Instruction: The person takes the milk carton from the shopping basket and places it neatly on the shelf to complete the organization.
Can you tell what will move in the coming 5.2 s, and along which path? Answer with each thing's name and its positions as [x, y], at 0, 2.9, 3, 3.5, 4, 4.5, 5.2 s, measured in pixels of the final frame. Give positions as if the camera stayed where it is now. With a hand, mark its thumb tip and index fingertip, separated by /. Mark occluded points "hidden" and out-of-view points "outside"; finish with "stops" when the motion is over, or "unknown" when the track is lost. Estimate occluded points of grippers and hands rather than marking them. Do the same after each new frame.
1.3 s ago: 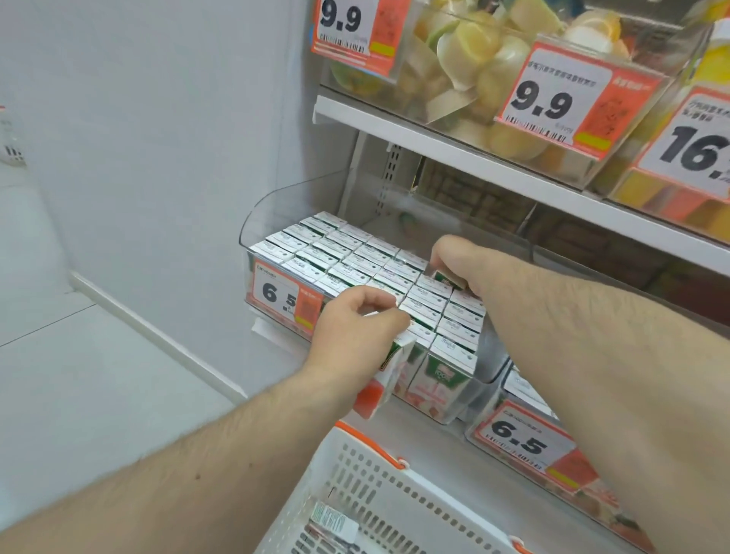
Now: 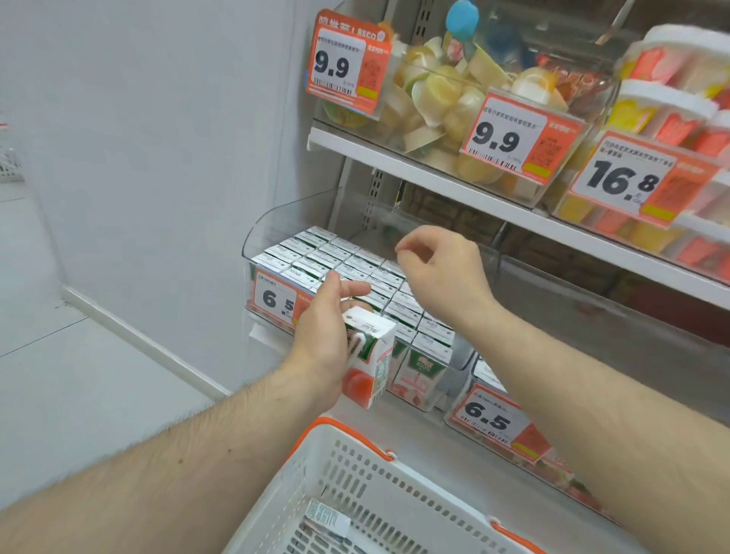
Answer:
small white and green peach juice carton: [366, 356] [450, 295] [450, 295] [450, 295] hidden hidden hidden
small white and green apple juice carton: hidden hidden hidden outside outside outside [360, 508]
small white and green peach juice carton: hidden hidden outside outside outside outside [446, 528]
left hand: [332, 272]/[376, 291] [413, 384]/[412, 327] [415, 380]/[415, 321] [400, 466]/[410, 410] outside/[384, 533] outside [404, 484]/[407, 474]
right hand: [408, 249]/[395, 254] [428, 229]/[443, 243] [436, 228]/[446, 251] [429, 457]/[428, 465] outside outside [437, 545]/[451, 519]

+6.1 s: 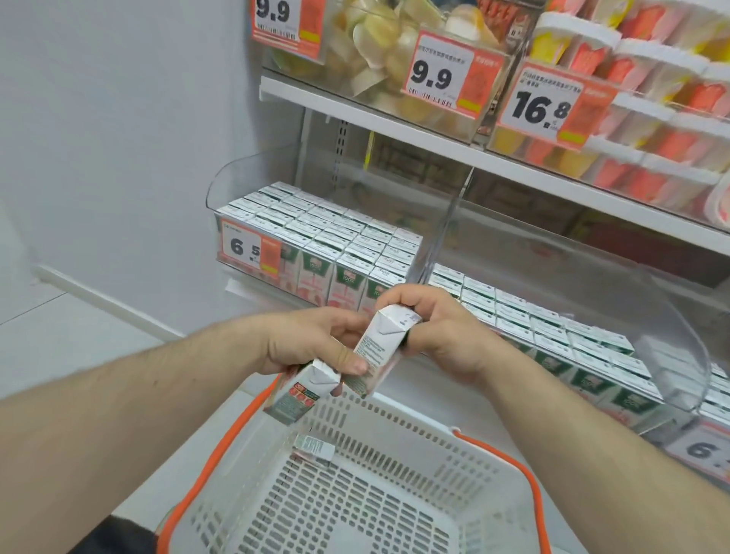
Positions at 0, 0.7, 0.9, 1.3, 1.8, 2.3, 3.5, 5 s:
small white and green apple juice carton: [302, 393] [277, 263] [272, 234] [256, 229] [258, 267] [267, 259] [449, 313] [449, 264]
small white and green peach juice carton: [381, 348] [341, 270] [341, 199] [315, 169] [303, 177] [292, 184] stops
left hand: [366, 379]/[393, 348] [330, 286]/[333, 235] [287, 242]/[286, 210] [268, 221]/[250, 234] [266, 228]/[253, 234] [265, 226]/[253, 233] [418, 277]/[425, 280] [428, 313]/[422, 310]
right hand: [403, 354]/[373, 322] [352, 243]/[335, 261] [350, 180]/[350, 192] [310, 163]/[320, 177] [279, 172]/[288, 191] [295, 189]/[299, 200] [433, 333]/[456, 302] [450, 263]/[451, 265]

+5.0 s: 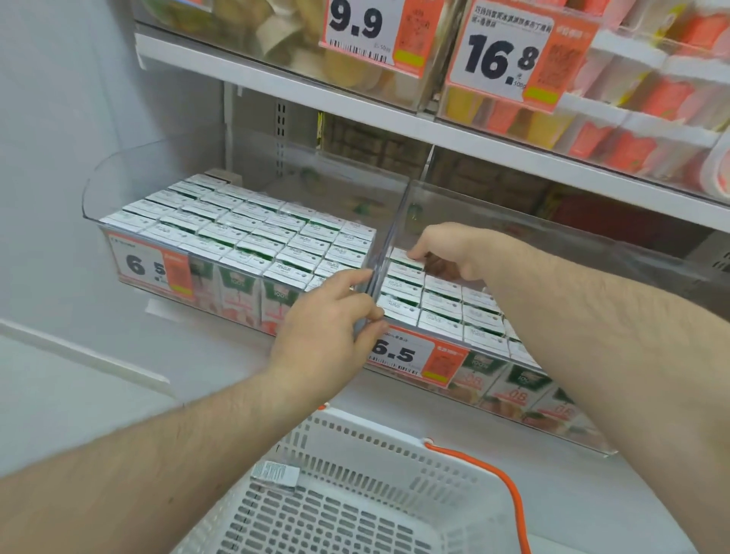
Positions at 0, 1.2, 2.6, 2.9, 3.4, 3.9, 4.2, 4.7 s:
small white and green peach juice carton: [275, 475] [285, 477] [262, 293] [237, 257] [268, 164] [254, 187] [251, 186] [247, 185]
left hand: [381, 330]/[374, 326] [251, 465]/[266, 461] [269, 332]/[241, 276] [229, 290]/[209, 222] [148, 183]/[126, 150] [114, 161]/[135, 162] [113, 162]/[132, 166] [108, 169]/[132, 172]
right hand: [410, 259]/[411, 260] [285, 480]/[286, 465] [296, 327]/[269, 279] [209, 283]/[191, 248] [269, 171]/[280, 164] [246, 160]/[254, 200] [219, 146]/[234, 188] [219, 144]/[234, 185]

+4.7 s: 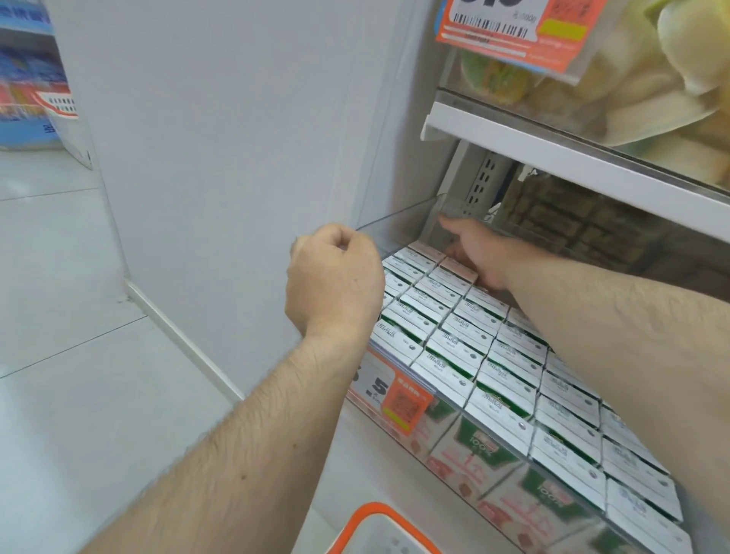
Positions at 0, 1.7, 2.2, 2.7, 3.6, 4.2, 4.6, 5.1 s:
clear plastic bin of peach juice cartons: [502, 394] [502, 394] [502, 394] [502, 394] [492, 390] [501, 384] [510, 368] [506, 373]
left hand: [348, 244]/[370, 251] [464, 360]/[453, 344] [460, 367]/[449, 349] [463, 367]/[448, 348] [396, 334]/[373, 372] [440, 326]/[391, 359] [475, 315]/[422, 340] [456, 338]/[404, 351]

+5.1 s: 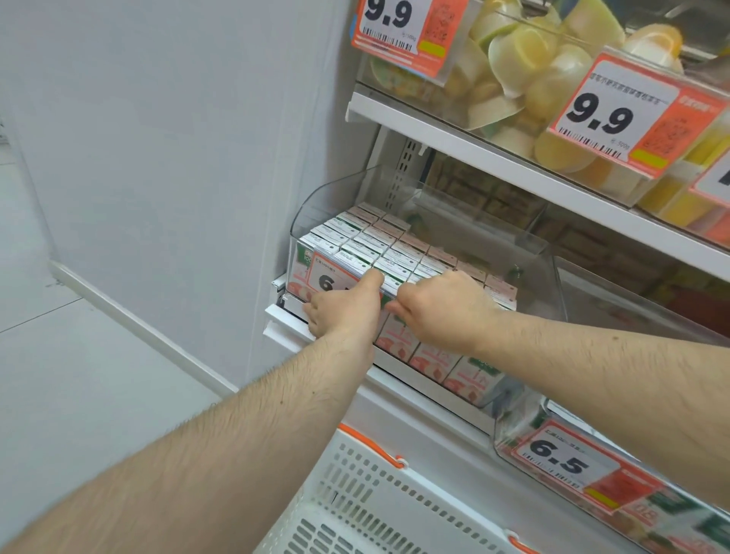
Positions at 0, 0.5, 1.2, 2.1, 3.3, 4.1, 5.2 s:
clear plastic bin of peach juice cartons: [411, 291] [397, 280] [356, 269] stops
clear plastic bin of apple juice cartons: [627, 451] [627, 451] [627, 451] [627, 451] [627, 451] [627, 451] [679, 429]
left hand: [376, 270]/[342, 292] [430, 282]/[353, 296] [576, 421]/[546, 386] [573, 417]/[561, 391] [635, 457]/[524, 369] [642, 461]/[529, 375] [610, 439]/[604, 428]
right hand: [381, 298]/[418, 307] [455, 324]/[449, 322] [565, 296]/[550, 313] [578, 322]/[547, 368] [716, 392]/[701, 472] outside [720, 450]/outside

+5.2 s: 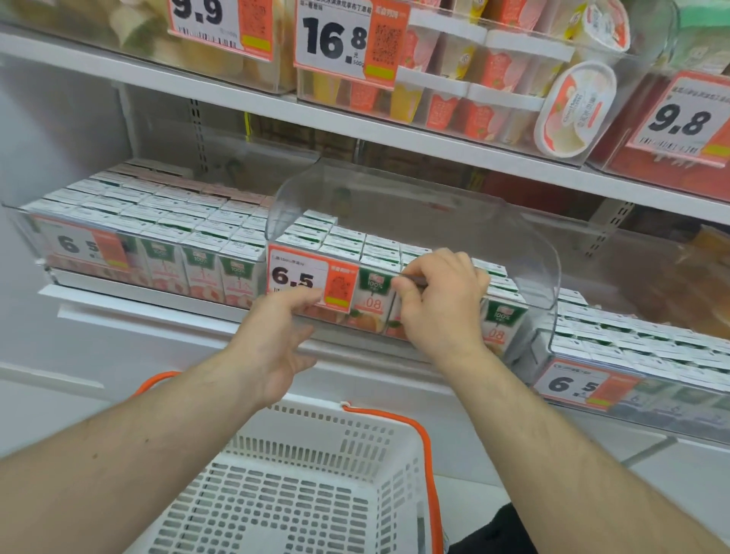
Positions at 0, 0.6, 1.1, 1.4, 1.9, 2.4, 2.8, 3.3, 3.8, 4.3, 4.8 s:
clear plastic bin of apple juice cartons: [405, 274] [397, 278] [397, 275] [388, 275] stops
left hand: [318, 295]/[313, 289] [333, 310]/[331, 303] [366, 331]/[366, 321] [456, 308]/[464, 290] [573, 370]/[564, 267] [574, 372]/[562, 269] [589, 360]/[556, 269] [603, 358]/[552, 268] [604, 356]/[559, 267] [586, 313]/[552, 273] [558, 315]/[547, 274]
right hand: [399, 277]/[403, 283] [390, 289]/[397, 296] [394, 295]/[393, 291] [599, 258]/[575, 250] [525, 234]/[519, 278] [588, 245]/[578, 298] [604, 262]/[602, 287] [663, 275]/[666, 321] [576, 230]/[562, 294] [651, 237]/[646, 278] [695, 283]/[708, 322]

